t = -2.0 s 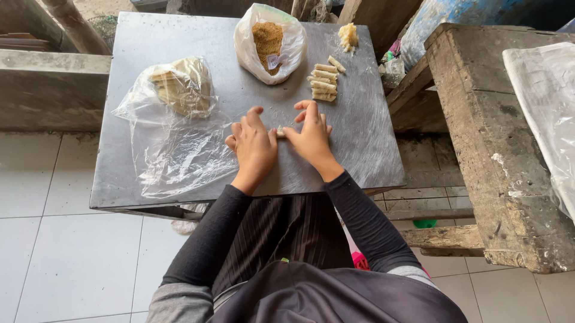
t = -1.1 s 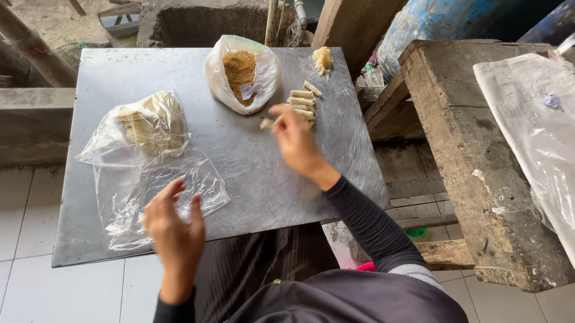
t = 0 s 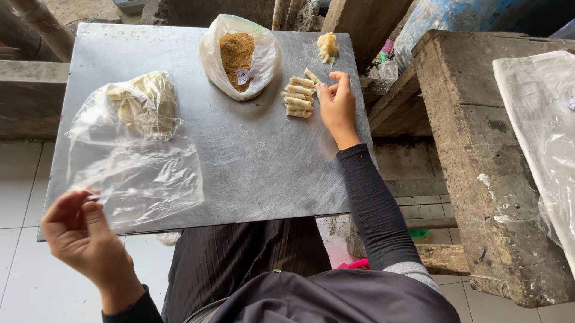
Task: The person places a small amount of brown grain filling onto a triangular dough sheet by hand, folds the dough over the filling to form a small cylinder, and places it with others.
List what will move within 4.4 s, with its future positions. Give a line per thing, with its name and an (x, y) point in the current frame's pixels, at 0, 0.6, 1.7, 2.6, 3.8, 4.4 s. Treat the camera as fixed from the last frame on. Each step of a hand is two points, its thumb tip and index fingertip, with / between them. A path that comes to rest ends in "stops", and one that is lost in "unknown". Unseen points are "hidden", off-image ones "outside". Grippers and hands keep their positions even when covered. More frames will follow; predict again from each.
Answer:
clear plastic bag of dough sheets: (133, 144) (139, 143) (94, 120) (81, 116) (116, 145) (121, 159)
left hand: (89, 202)/(84, 198) (132, 164)/(134, 151) (131, 91)/(126, 70) (119, 83)/(122, 70) (116, 125)/(114, 102) (91, 219)/(115, 195)
right hand: (322, 85)/(330, 76) (325, 78)/(330, 72) (318, 76)/(329, 56) (320, 75)/(325, 57) (319, 76)/(322, 61) (317, 78)/(320, 64)

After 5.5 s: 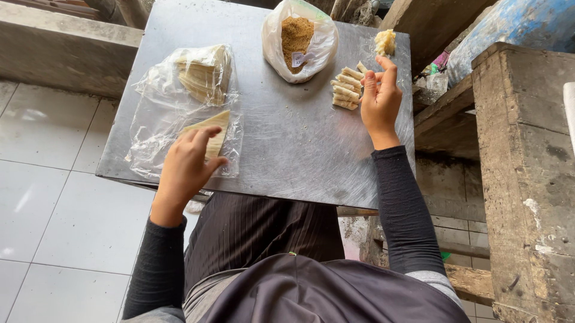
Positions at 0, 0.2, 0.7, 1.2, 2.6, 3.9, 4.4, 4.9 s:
left hand: (227, 160)/(217, 129) (214, 151)/(207, 127) (205, 143)/(176, 116) (204, 133)/(186, 110) (301, 140)/(307, 125) (290, 159)/(286, 143) stops
right hand: (368, 71)/(376, 59) (368, 71)/(376, 58) (368, 71)/(375, 59) (366, 71)/(374, 59) (367, 71)/(374, 59) (401, 71)/(387, 56) (407, 73)/(393, 65) (403, 72)/(390, 61)

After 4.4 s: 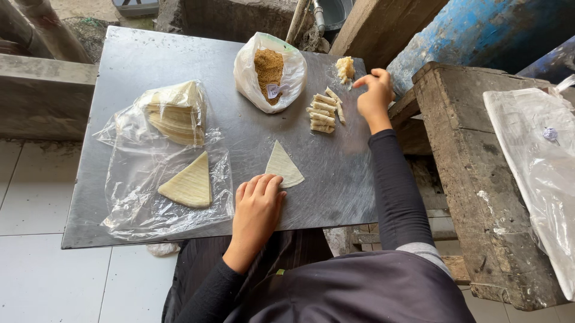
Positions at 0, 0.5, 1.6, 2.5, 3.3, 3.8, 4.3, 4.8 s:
right hand: (368, 96)/(356, 89) (364, 95)/(352, 85) (371, 102)/(359, 85) (363, 111)/(344, 95) (302, 145)/(284, 140) (295, 153)/(280, 144) (302, 145)/(282, 142) (304, 144)/(281, 143)

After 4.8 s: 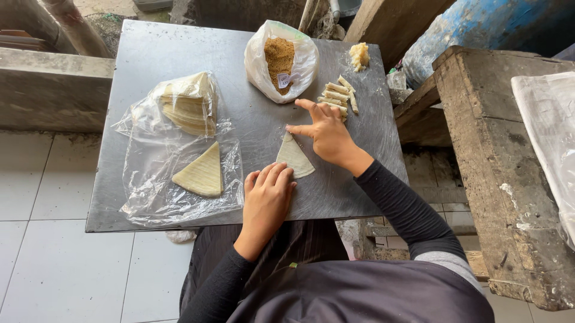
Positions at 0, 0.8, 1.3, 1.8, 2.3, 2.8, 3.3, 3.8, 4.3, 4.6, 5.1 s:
small white plastic scoop: (284, 81) (284, 81) (288, 74) (289, 73) (291, 72) (313, 105) (296, 164) (298, 169) (308, 164) (300, 130) (288, 78)
left hand: (293, 183)/(289, 170) (291, 182)/(287, 168) (291, 181)/(286, 168) (290, 180)/(285, 167) (291, 180)/(285, 168) (282, 178)/(274, 160) (282, 178)/(271, 156) (282, 179)/(271, 157) (282, 179)/(271, 157) (285, 176)/(265, 154) (283, 174)/(263, 148)
right hand: (310, 132)/(288, 131) (301, 80)/(292, 62) (290, 56)/(282, 51) (284, 72)/(278, 46) (296, 67)/(296, 40) (325, 106)/(332, 79) (304, 156)/(295, 136) (301, 157)/(287, 137) (311, 150)/(296, 133) (316, 71)/(315, 51) (304, 111)/(302, 91)

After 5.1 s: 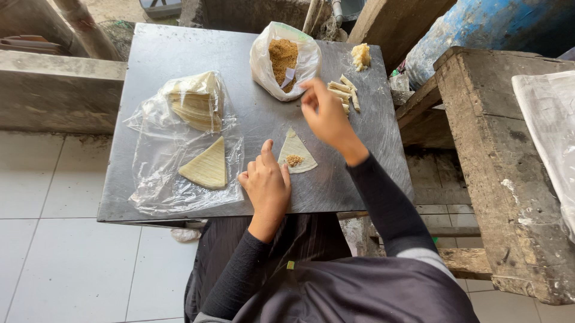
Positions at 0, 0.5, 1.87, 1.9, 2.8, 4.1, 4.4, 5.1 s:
single triangular dough sheet: (295, 153) (297, 154) (296, 151) (296, 151) (296, 156) (292, 146) (293, 141) (293, 141)
left hand: (285, 166)/(267, 141) (282, 159)/(277, 136) (294, 169)/(293, 146) (294, 169)/(294, 146) (296, 174)/(290, 143) (288, 148)/(287, 133) (291, 148)/(283, 134) (292, 149)/(280, 134)
right hand: (305, 107)/(303, 88) (315, 165)/(314, 146) (300, 162)/(310, 138) (299, 162)/(310, 138) (298, 164)/(298, 140) (297, 152)/(300, 128) (301, 148)/(301, 124) (296, 150)/(298, 127)

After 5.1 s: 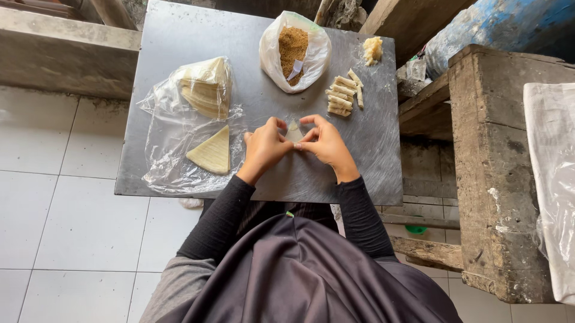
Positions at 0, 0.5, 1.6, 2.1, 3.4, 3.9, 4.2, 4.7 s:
single triangular dough sheet: (294, 135) (295, 136) (295, 134) (295, 134) (295, 124) (305, 100) (365, 99) (357, 97)
left hand: (292, 143)/(283, 127) (291, 146)/(290, 131) (291, 137)/(291, 125) (290, 141)/(288, 121) (283, 124)/(284, 108) (284, 118)/(278, 103) (219, 137)/(210, 123) (209, 153)/(193, 137)
right hand: (296, 145)/(300, 121) (299, 150)/(305, 121) (296, 138)/(301, 120) (299, 140)/(308, 117) (304, 117)/(306, 96) (315, 103)/(321, 88) (365, 102)/(382, 92) (357, 105)/(372, 92)

